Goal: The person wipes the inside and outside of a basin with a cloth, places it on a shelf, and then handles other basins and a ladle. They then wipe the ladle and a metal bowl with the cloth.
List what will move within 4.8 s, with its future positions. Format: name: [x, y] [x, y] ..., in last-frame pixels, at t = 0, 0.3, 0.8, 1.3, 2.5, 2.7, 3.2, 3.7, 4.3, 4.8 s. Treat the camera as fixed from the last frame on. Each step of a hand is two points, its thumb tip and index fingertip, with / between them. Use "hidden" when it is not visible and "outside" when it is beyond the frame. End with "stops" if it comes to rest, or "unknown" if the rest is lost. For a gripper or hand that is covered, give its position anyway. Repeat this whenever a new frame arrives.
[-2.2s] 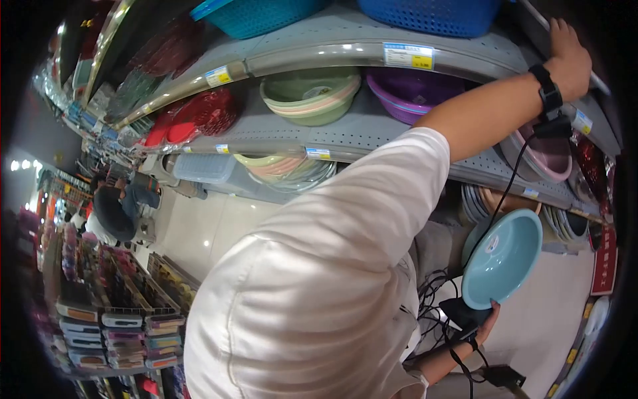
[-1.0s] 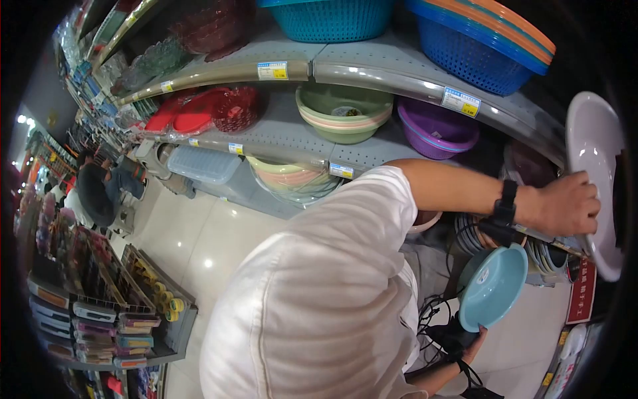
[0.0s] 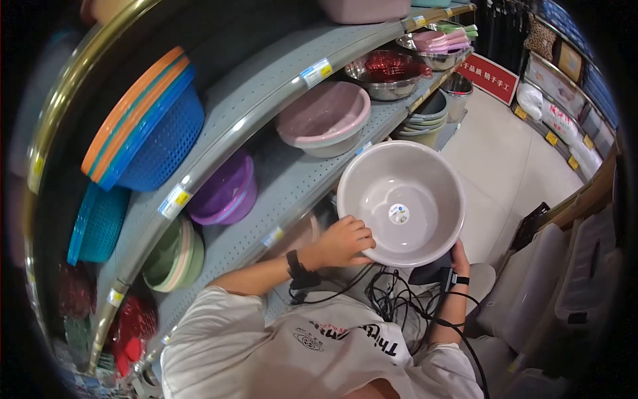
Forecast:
light blue plastic basin: hidden hidden [415, 256] hidden [416, 214] [408, 222] [406, 218] [406, 223] [443, 218] [491, 193]
large pale gray basin: [401, 204] [404, 205] [403, 200] [406, 202] [361, 186] [360, 184] [364, 215] [362, 212] [388, 198] [379, 104]
gray and blue cloth: [431, 271] [435, 271] [435, 260] [442, 259] [461, 261] [450, 269] [444, 265] [442, 274] [451, 262] [457, 252]
left hand: [369, 263]/[371, 246] [370, 258]/[378, 249] [362, 233]/[369, 230] [368, 239]/[375, 235] [363, 244]/[370, 240] [357, 242]/[361, 236] [371, 217]/[365, 194] [364, 217]/[366, 212] [369, 205]/[372, 194] [246, 99]/[280, 91]
right hand: [452, 230]/[439, 228] [450, 232]/[439, 231] [445, 230]/[436, 229] [448, 231]/[438, 228] [469, 233]/[459, 233] [458, 235]/[450, 239] [436, 238]/[450, 250] [445, 237]/[445, 248] [470, 230]/[462, 227] [488, 229]/[478, 225]

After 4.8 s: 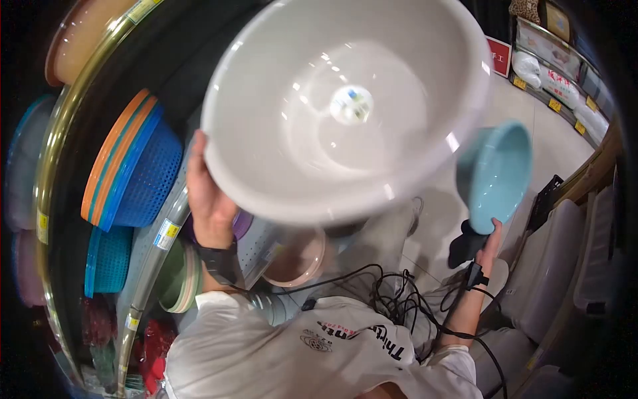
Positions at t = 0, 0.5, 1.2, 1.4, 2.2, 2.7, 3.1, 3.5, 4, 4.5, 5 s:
light blue plastic basin: [495, 177] [441, 182] [429, 181] [405, 194] [373, 114] [343, 106] [303, 112] [306, 117] [297, 108] stops
large pale gray basin: [347, 105] [229, 53] stops
gray and blue cloth: [466, 245] [437, 248] [445, 246] [432, 254] [438, 251] [439, 250] [433, 252] [432, 259] [437, 259] [433, 262] [438, 256]
left hand: [198, 136]/[230, 119] [148, 108]/[159, 96] [362, 220]/[370, 190] [379, 256]/[394, 228] [331, 183]/[337, 172] [318, 155]/[322, 142] [306, 144]/[295, 126] [322, 149]/[307, 140] [308, 139]/[292, 133] [309, 144]/[292, 138] [342, 127]/[340, 119]
right hand: [495, 217]/[485, 213] [464, 213]/[456, 215] [460, 213]/[451, 214] [447, 218]/[438, 219] [446, 218]/[442, 234] [440, 224]/[438, 237] [433, 227]/[434, 239] [425, 238]/[426, 247] [433, 246]/[437, 248] [428, 248]/[435, 250] [432, 243]/[439, 245]

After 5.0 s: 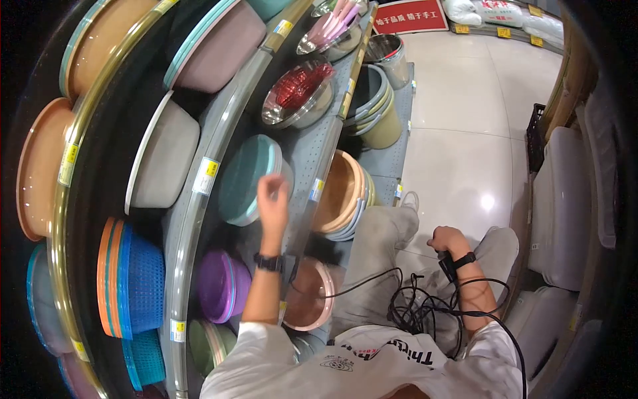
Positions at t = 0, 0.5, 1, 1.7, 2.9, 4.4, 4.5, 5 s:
translucent red ladle: [299, 86] [298, 82] [297, 84] [313, 127] [368, 244] [384, 227] [383, 226] [365, 249]
gray and blue cloth: [441, 253] [441, 246] [441, 238] [435, 233] [363, 244] [367, 251] [367, 250] [349, 225]
left hand: [284, 182]/[279, 176] [305, 65]/[306, 69] [298, 79]/[301, 79] [316, 174]/[293, 142] [359, 287]/[360, 290] [370, 276]/[372, 282] [368, 275]/[370, 281] [365, 286]/[366, 291]
right hand: [429, 243]/[438, 242] [435, 229]/[442, 230] [434, 226]/[439, 229] [440, 211]/[439, 214] [369, 259]/[353, 237] [368, 257]/[359, 237] [369, 257]/[359, 239] [351, 233]/[348, 218]

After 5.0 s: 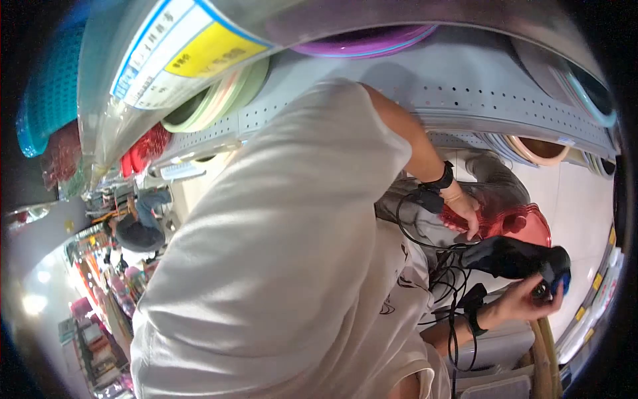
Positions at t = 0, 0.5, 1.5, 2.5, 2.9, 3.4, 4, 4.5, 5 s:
translucent red ladle: [508, 224] [523, 243] [519, 287] [507, 282] [502, 277] [504, 271] [511, 270] [507, 251] [515, 261]
gray and blue cloth: [553, 271] [516, 241] [520, 294] [529, 293] [514, 280] [501, 265] [510, 254] [536, 275] [508, 249]
left hand: [470, 237]/[462, 233] [471, 243]/[461, 233] [493, 282]/[487, 277] [497, 275]/[487, 267] [494, 259]/[507, 246] [490, 240]/[509, 239] [504, 228]/[517, 235] [506, 217]/[514, 217] [503, 219]/[511, 217]
right hand: [546, 269]/[560, 279] [495, 235]/[521, 237] [506, 297]/[523, 300] [507, 282]/[524, 292] [493, 271]/[505, 277] [498, 269]/[511, 263] [493, 259]/[516, 266] [519, 276]/[545, 285] [496, 250]/[517, 254]

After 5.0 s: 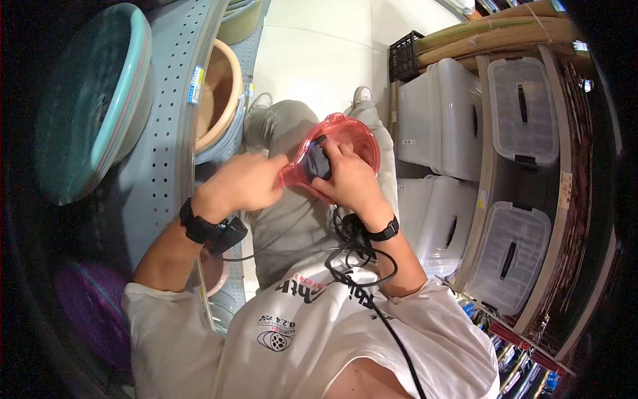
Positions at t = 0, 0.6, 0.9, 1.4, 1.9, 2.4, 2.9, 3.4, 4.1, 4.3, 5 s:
translucent red ladle: [331, 158] [322, 164] [340, 157] [345, 157] [344, 157] [337, 164] [341, 163] [343, 160] [348, 153] [347, 154] [371, 156]
gray and blue cloth: [319, 161] [343, 144] [322, 161] [326, 185] [306, 182] [361, 188] [382, 147] [341, 158] [343, 161] [357, 155] [318, 158]
left hand: [277, 187]/[278, 170] [276, 187]/[277, 171] [277, 188]/[283, 170] [278, 189]/[279, 171] [278, 193]/[274, 177] [282, 193]/[282, 174] [289, 185]/[295, 163] [297, 175]/[306, 155] [305, 176]/[309, 133] [304, 174]/[307, 114] [306, 182]/[308, 108]
right hand: [319, 180]/[327, 145] [344, 169]/[353, 131] [332, 179]/[333, 149] [331, 212]/[331, 160] [315, 216]/[307, 169] [365, 210]/[366, 171] [379, 168]/[394, 131] [344, 179]/[351, 145] [344, 181]/[352, 146] [353, 172]/[368, 132] [316, 197]/[317, 138]

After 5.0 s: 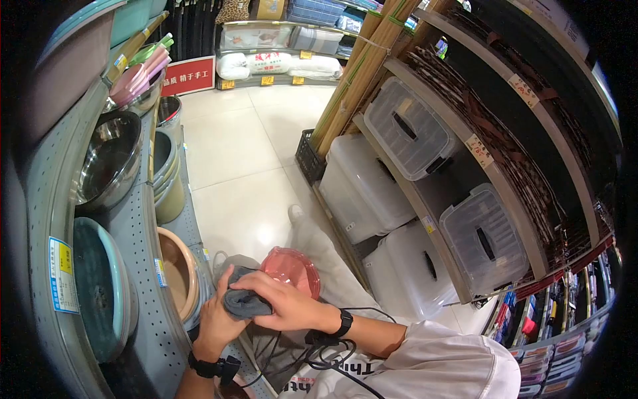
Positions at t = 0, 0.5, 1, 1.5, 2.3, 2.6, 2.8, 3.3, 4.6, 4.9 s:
translucent red ladle: [287, 273] [289, 272] [270, 292] [274, 289] [276, 289] [270, 287] [269, 286] [268, 283] [260, 271] [266, 266]
gray and blue cloth: [245, 295] [255, 284] [258, 266] [267, 253] [279, 257] [281, 271] [279, 277] [279, 292] [260, 295] [255, 296]
left hand: [256, 311]/[230, 266] [254, 310]/[236, 269] [252, 308]/[237, 275] [252, 308]/[238, 279] [252, 309]/[239, 283] [251, 308]/[239, 284] [253, 309]/[242, 286] [250, 309]/[238, 284] [248, 311]/[231, 269] [250, 308]/[225, 264]
right hand: [259, 318]/[237, 284] [265, 304]/[250, 276] [268, 283]/[255, 256] [274, 270]/[267, 242] [285, 272]/[283, 245] [287, 285]/[281, 261] [287, 293]/[278, 269] [286, 301]/[277, 283] [266, 307]/[257, 280] [257, 303]/[248, 278]

